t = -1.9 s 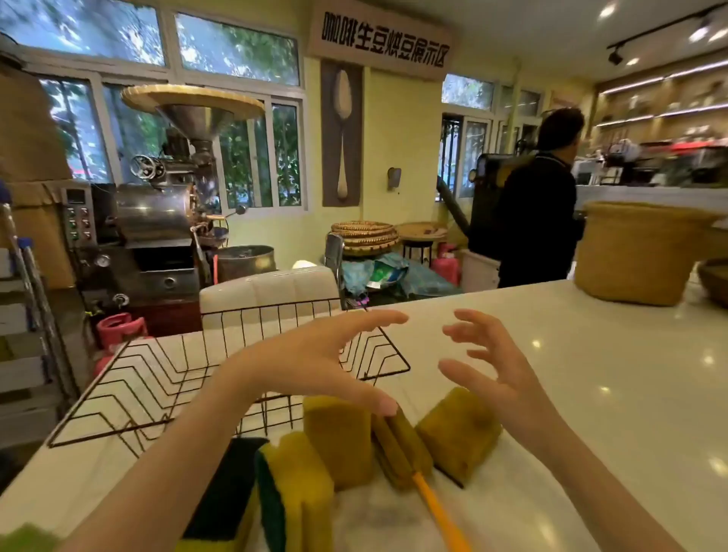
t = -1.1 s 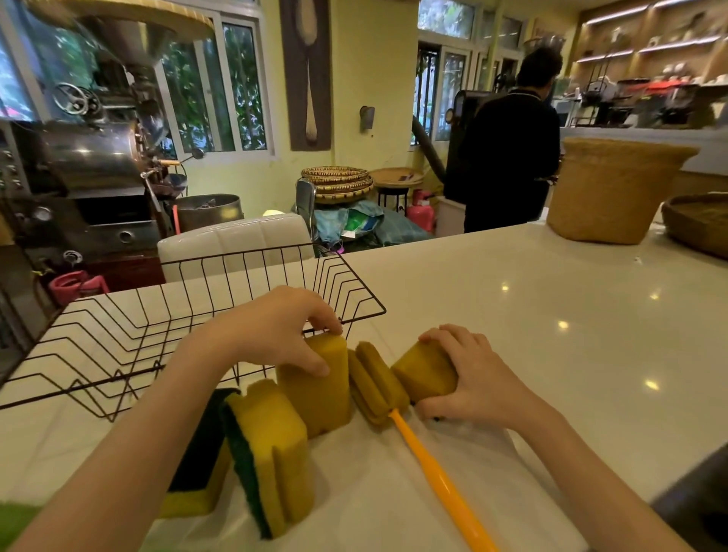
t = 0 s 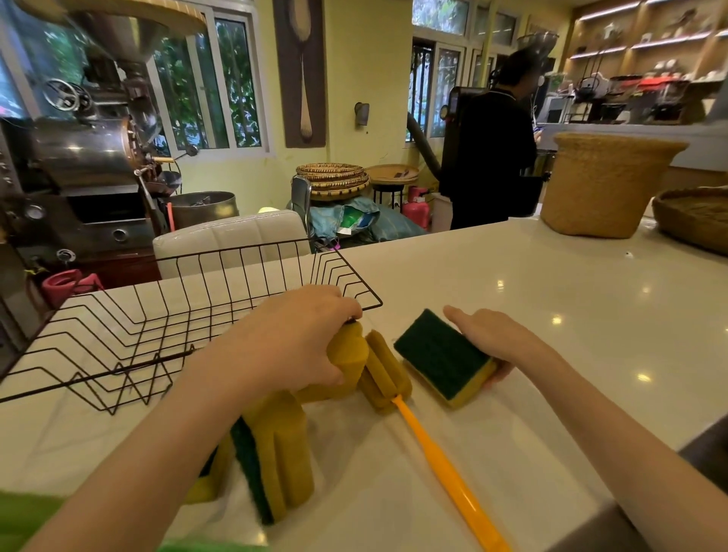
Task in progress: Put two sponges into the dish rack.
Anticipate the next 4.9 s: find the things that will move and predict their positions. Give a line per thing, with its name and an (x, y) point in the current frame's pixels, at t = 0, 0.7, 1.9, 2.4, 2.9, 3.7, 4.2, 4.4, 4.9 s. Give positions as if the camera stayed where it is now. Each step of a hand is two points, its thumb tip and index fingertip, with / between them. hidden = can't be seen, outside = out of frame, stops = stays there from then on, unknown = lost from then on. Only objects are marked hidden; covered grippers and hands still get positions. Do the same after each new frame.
yellow sponge with green scouring pad: (446, 359) (457, 365) (459, 348) (346, 264) (226, 252) (200, 308) (200, 312) (200, 311) (192, 315)
yellow sponge with green scouring pad: (336, 364) (333, 413) (348, 416) (258, 292) (150, 300) (143, 321) stops
left hand: (358, 370)/(373, 310) (392, 451)/(405, 409) (377, 425)/(360, 369) (271, 310)/(271, 261) (154, 320)/(165, 279) (151, 334)/(161, 304) (154, 338)/(160, 311) (156, 332)/(164, 308) (178, 327)/(180, 254)
right hand: (445, 303)/(462, 342) (457, 317)/(463, 318) (455, 373)/(422, 315) (341, 288)/(326, 222) (228, 282)/(216, 223) (190, 325)/(176, 290) (184, 331)/(175, 297) (187, 337)/(178, 303) (167, 312)/(160, 232)

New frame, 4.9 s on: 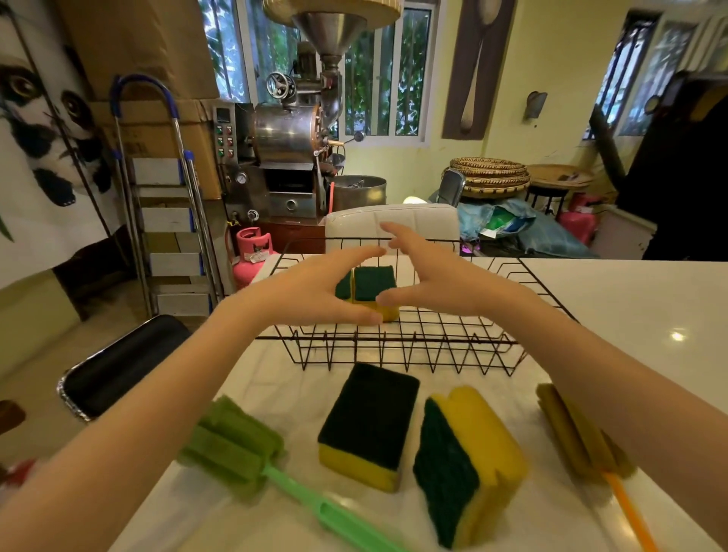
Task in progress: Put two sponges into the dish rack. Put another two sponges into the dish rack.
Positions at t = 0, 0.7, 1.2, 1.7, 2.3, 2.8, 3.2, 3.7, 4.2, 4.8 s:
yellow sponge with darker green scouring pad: (369, 423) (380, 421) (379, 422) (391, 423) (390, 428) (433, 319) (446, 278) (425, 295) stops
yellow sponge with green scouring pad: (468, 463) (468, 463) (475, 442) (471, 447) (481, 455) (540, 334) (520, 272) (487, 273) (470, 296) (469, 298)
left hand: (386, 315)/(393, 243) (401, 514)/(426, 398) (397, 495)/(422, 399) (422, 496)/(427, 398) (405, 482)/(437, 406) (457, 349)/(484, 285) (459, 299)/(467, 249) (437, 309)/(436, 274) (434, 309)/(431, 277) (441, 314)/(436, 288)
right hand: (373, 296)/(377, 217) (448, 515)/(419, 379) (473, 397)/(466, 380) (457, 405)/(452, 369) (476, 507)/(448, 407) (542, 364)/(502, 287) (514, 292)/(501, 238) (486, 296)/(471, 245) (468, 315)/(448, 274) (456, 311)/(444, 276)

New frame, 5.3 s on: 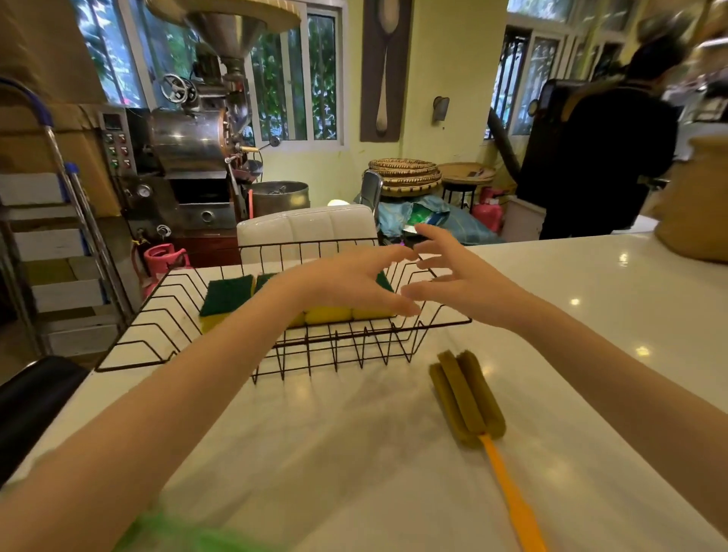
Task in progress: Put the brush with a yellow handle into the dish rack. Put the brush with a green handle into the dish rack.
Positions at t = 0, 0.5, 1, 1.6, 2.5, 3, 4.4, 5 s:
sponge brush with yellow handle: (490, 448) (490, 448) (486, 469) (482, 351) (311, 295) (284, 332) stops
sponge brush with green handle: (188, 535) (188, 535) (188, 535) (188, 535) (188, 535) (188, 535) (188, 535) (194, 505)
left hand: (422, 306)/(422, 249) (478, 433)/(531, 366) (465, 430)/(509, 402) (474, 362)/(486, 315) (257, 290)/(266, 265) (233, 334)/(246, 310) (120, 505)/(110, 339) outside/(124, 455)
right hand: (396, 286)/(409, 219) (488, 426)/(498, 349) (499, 505)/(496, 445) (510, 388)/(495, 385) (338, 294)/(327, 283) (305, 331)/(303, 331) (168, 539)/(136, 407) outside/(191, 516)

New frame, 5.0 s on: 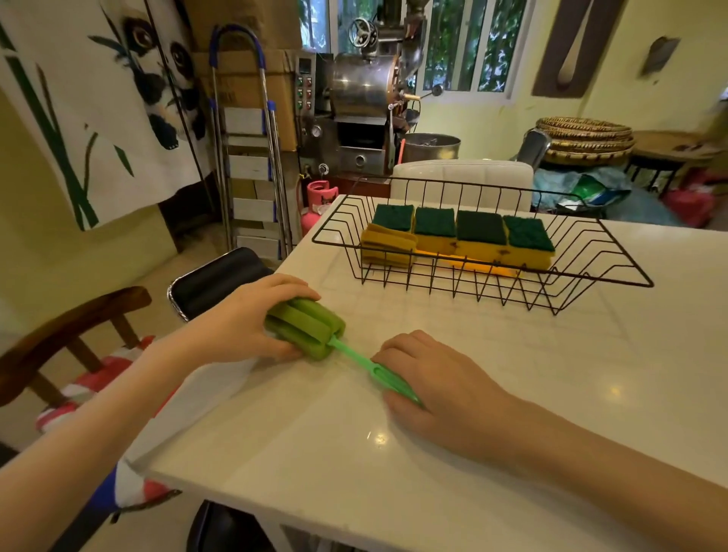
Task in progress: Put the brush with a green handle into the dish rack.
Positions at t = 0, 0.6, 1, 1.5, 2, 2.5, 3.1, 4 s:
sponge brush with green handle: (354, 355) (395, 298) (455, 214) (486, 180) (508, 144) (484, 218) (473, 277) (471, 289)
left hand: (307, 354)/(328, 297) (343, 299)/(362, 249) (401, 212)/(415, 157) (440, 153)/(436, 60) (462, 198)/(473, 210) (422, 236)/(430, 240) (418, 266)/(431, 267) (422, 265)/(430, 273)
right hand: (379, 385)/(363, 352) (435, 320)/(414, 293) (488, 224)/(478, 208) (503, 194)/(498, 174) (484, 155)/(480, 144) (539, 182)/(522, 144) (526, 274)/(513, 253) (520, 267)/(511, 251)

